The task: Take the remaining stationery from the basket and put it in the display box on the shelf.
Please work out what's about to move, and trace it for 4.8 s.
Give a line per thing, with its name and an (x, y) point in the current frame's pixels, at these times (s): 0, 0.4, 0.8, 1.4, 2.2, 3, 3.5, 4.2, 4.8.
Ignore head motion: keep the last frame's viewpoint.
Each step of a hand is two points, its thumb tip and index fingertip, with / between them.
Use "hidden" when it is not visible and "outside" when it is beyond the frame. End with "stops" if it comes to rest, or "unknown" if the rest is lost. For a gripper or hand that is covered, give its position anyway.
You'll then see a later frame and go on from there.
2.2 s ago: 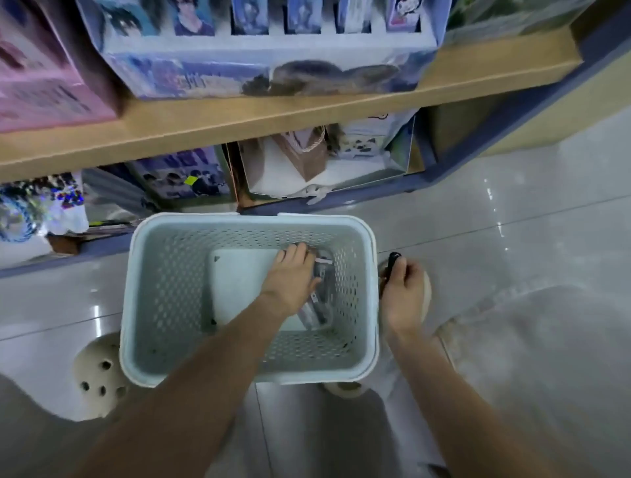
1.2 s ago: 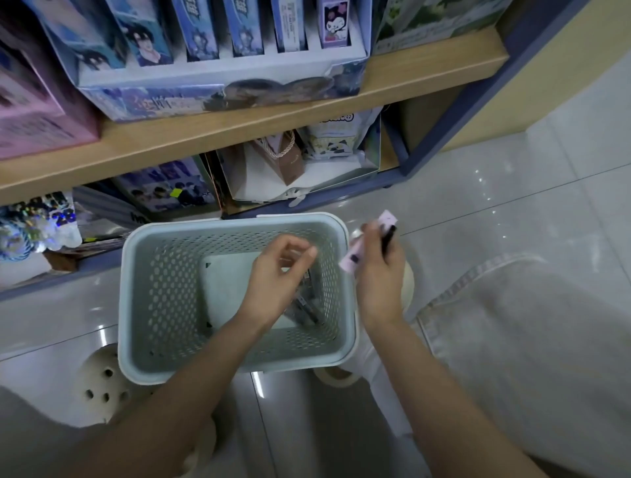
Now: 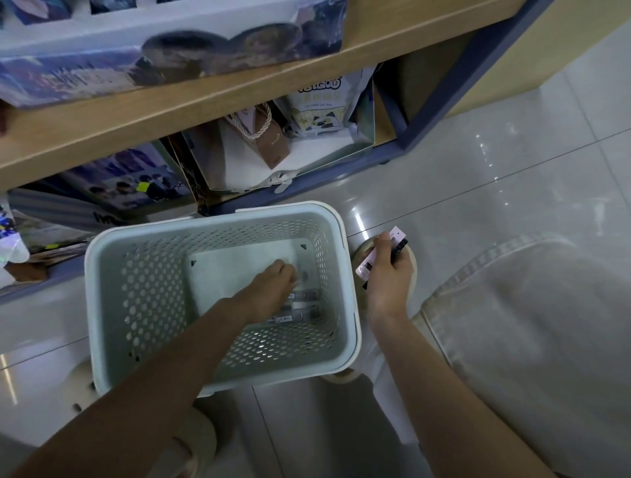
black pencil lead case: (397, 250) (395, 250) (395, 250) (405, 236) (252, 292) (48, 267) hidden hidden hidden
pink pencil lead case: (381, 253) (378, 253) (378, 253) (395, 230) (252, 298) (15, 285) hidden hidden hidden
bunch of clear lead cases: (295, 306) (294, 304) (300, 311) (260, 278) (86, 340) outside hidden hidden hidden
clear pencil lead case: hidden hidden hidden hidden (244, 324) (1, 341) hidden hidden hidden
left hand: (297, 282)/(295, 282) (293, 320)/(280, 281) (303, 318)/(292, 309) (267, 264)/(273, 265) (90, 324)/(116, 325) outside unknown
right hand: (384, 235)/(372, 256) (382, 235)/(370, 258) (381, 235)/(369, 255) (373, 214)/(378, 238) (251, 315)/(251, 293) outside/(6, 350) unknown

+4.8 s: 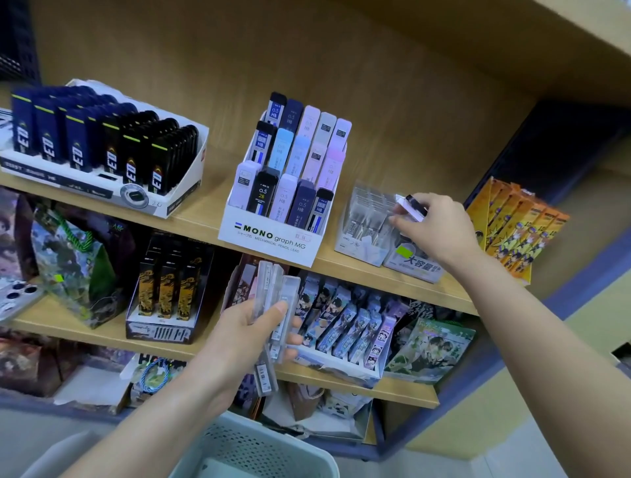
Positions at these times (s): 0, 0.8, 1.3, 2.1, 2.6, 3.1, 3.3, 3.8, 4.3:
black pencil lead case: (417, 205) (307, 345) (301, 353) (431, 198) (418, 209) (399, 262) (366, 292) (296, 296) (236, 280)
pink pencil lead case: (408, 208) (297, 352) (291, 361) (422, 203) (409, 211) (387, 289) (351, 326) (274, 325) (201, 305)
bunch of clear lead cases: (273, 315) (246, 305) (252, 300) (256, 301) (266, 302) (272, 302) (275, 306) (235, 302) (171, 295)
clear pencil lead case: hidden (259, 346) (266, 383) (399, 215) (388, 230) hidden hidden hidden hidden
left hand: (282, 299)/(295, 307) (252, 289)/(267, 291) (257, 287)/(273, 290) (263, 293)/(276, 290) (272, 294)/(287, 300) (282, 294)/(296, 297) (285, 295)/(302, 300) (244, 296)/(262, 304) (195, 284)/(219, 307)
right hand: (390, 214)/(393, 215) (257, 359)/(276, 358) (254, 369)/(270, 377) (394, 204)/(407, 205) (388, 208)/(395, 209) (367, 251)/(367, 286) (337, 277)/(326, 293) (269, 285)/(279, 313) (204, 267)/(210, 289)

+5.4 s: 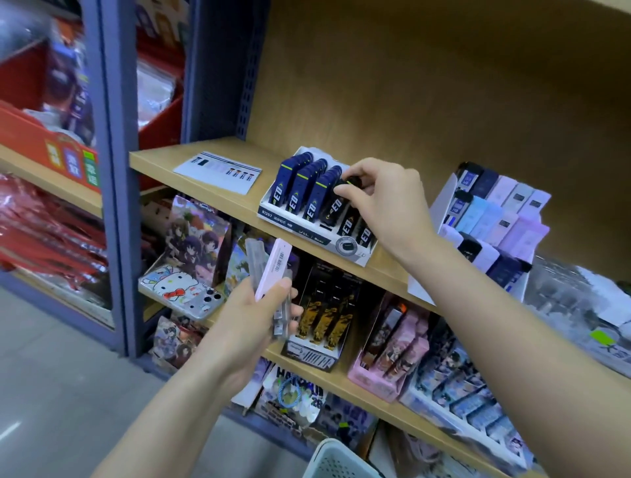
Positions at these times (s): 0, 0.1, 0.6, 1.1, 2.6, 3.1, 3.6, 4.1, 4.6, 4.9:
pink pencil lead case: (273, 270) (269, 269) (271, 265) (272, 269) (410, 298) (552, 258) (518, 207) (512, 214) (511, 219) hidden
bunch of clear lead cases: (270, 291) (266, 289) (266, 286) (267, 288) (339, 322) (382, 329) (384, 326) (381, 326) (381, 327) (385, 334)
left hand: (287, 273)/(292, 271) (284, 273)/(287, 268) (284, 269)/(284, 267) (288, 274)/(290, 270) (360, 323)/(363, 325) (403, 326)/(405, 331) (405, 325)/(406, 331) (402, 323)/(403, 323) (402, 324)/(403, 326) (403, 334)/(405, 338)
right hand: (334, 182)/(339, 177) (336, 181)/(337, 180) (336, 187)/(336, 192) (337, 191)/(345, 190) (412, 263)/(395, 270) (539, 247)/(538, 249) (535, 211)/(515, 194) (511, 210)/(513, 194) (512, 213)/(512, 207) (526, 232)/(513, 224)

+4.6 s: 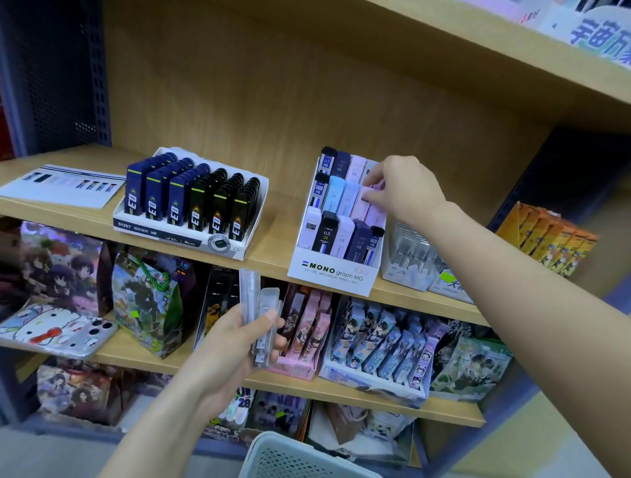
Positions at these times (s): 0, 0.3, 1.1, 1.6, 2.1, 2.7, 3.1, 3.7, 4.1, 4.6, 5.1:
bunch of clear lead cases: (258, 315) (263, 320) (304, 337) (350, 342) (375, 332) (370, 325) (392, 316) (394, 310) (380, 294) (390, 297) (405, 274)
clear pencil lead case: hidden hidden (386, 298) (434, 259) hidden hidden hidden hidden hidden hidden hidden
clear pencil lead case: hidden hidden (306, 359) (353, 362) (378, 348) (457, 267) (439, 256) hidden hidden hidden hidden
clear pencil lead case: hidden hidden hidden hidden hidden hidden (400, 318) (406, 320) (457, 263) (444, 248) hidden
left hand: (277, 308)/(280, 309) (279, 317)/(285, 319) (314, 333)/(325, 338) (360, 337)/(369, 344) (384, 327)/(393, 331) (380, 330)/(378, 340) (396, 321)/(403, 329) (399, 313)/(403, 328) (378, 298)/(393, 312) (390, 296)/(390, 309) (402, 269)/(419, 261)
right hand: (365, 187)/(366, 182) (365, 203)/(357, 198) (404, 274)/(398, 277) (438, 238)/(436, 237) (432, 275)/(429, 280) (471, 253)/(475, 253) (439, 241)/(439, 236) (410, 303)/(411, 295) (468, 251)/(483, 244) (432, 250)/(435, 238) (442, 253)/(426, 257)

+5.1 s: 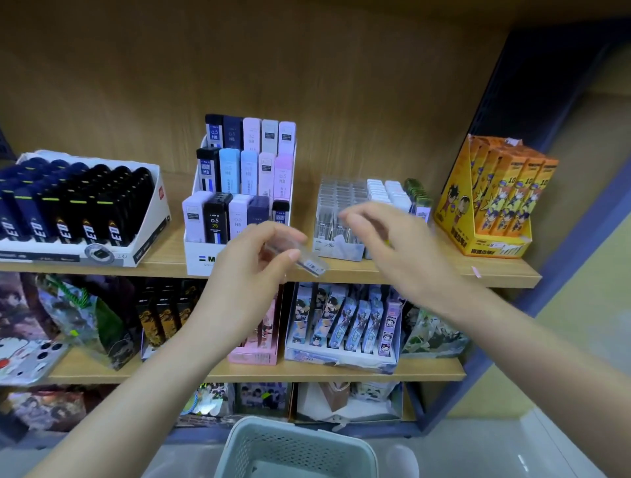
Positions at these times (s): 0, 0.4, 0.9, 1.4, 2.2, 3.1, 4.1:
bunch of clear lead cases: (299, 255) (364, 246) (371, 162) (365, 176) (359, 178) (348, 211) hidden
left hand: (298, 248)/(310, 237) (355, 213)/(369, 206) (351, 227)/(356, 198) (352, 225)/(357, 198) (350, 221)/(356, 194) (326, 221)/(335, 199) (298, 250)/(289, 203)
right hand: (346, 221)/(338, 227) (346, 265)/(359, 221) (374, 148)/(376, 145) (361, 160)/(360, 158) (358, 163)/(353, 169) (348, 189)/(350, 183) (348, 241)/(340, 197)

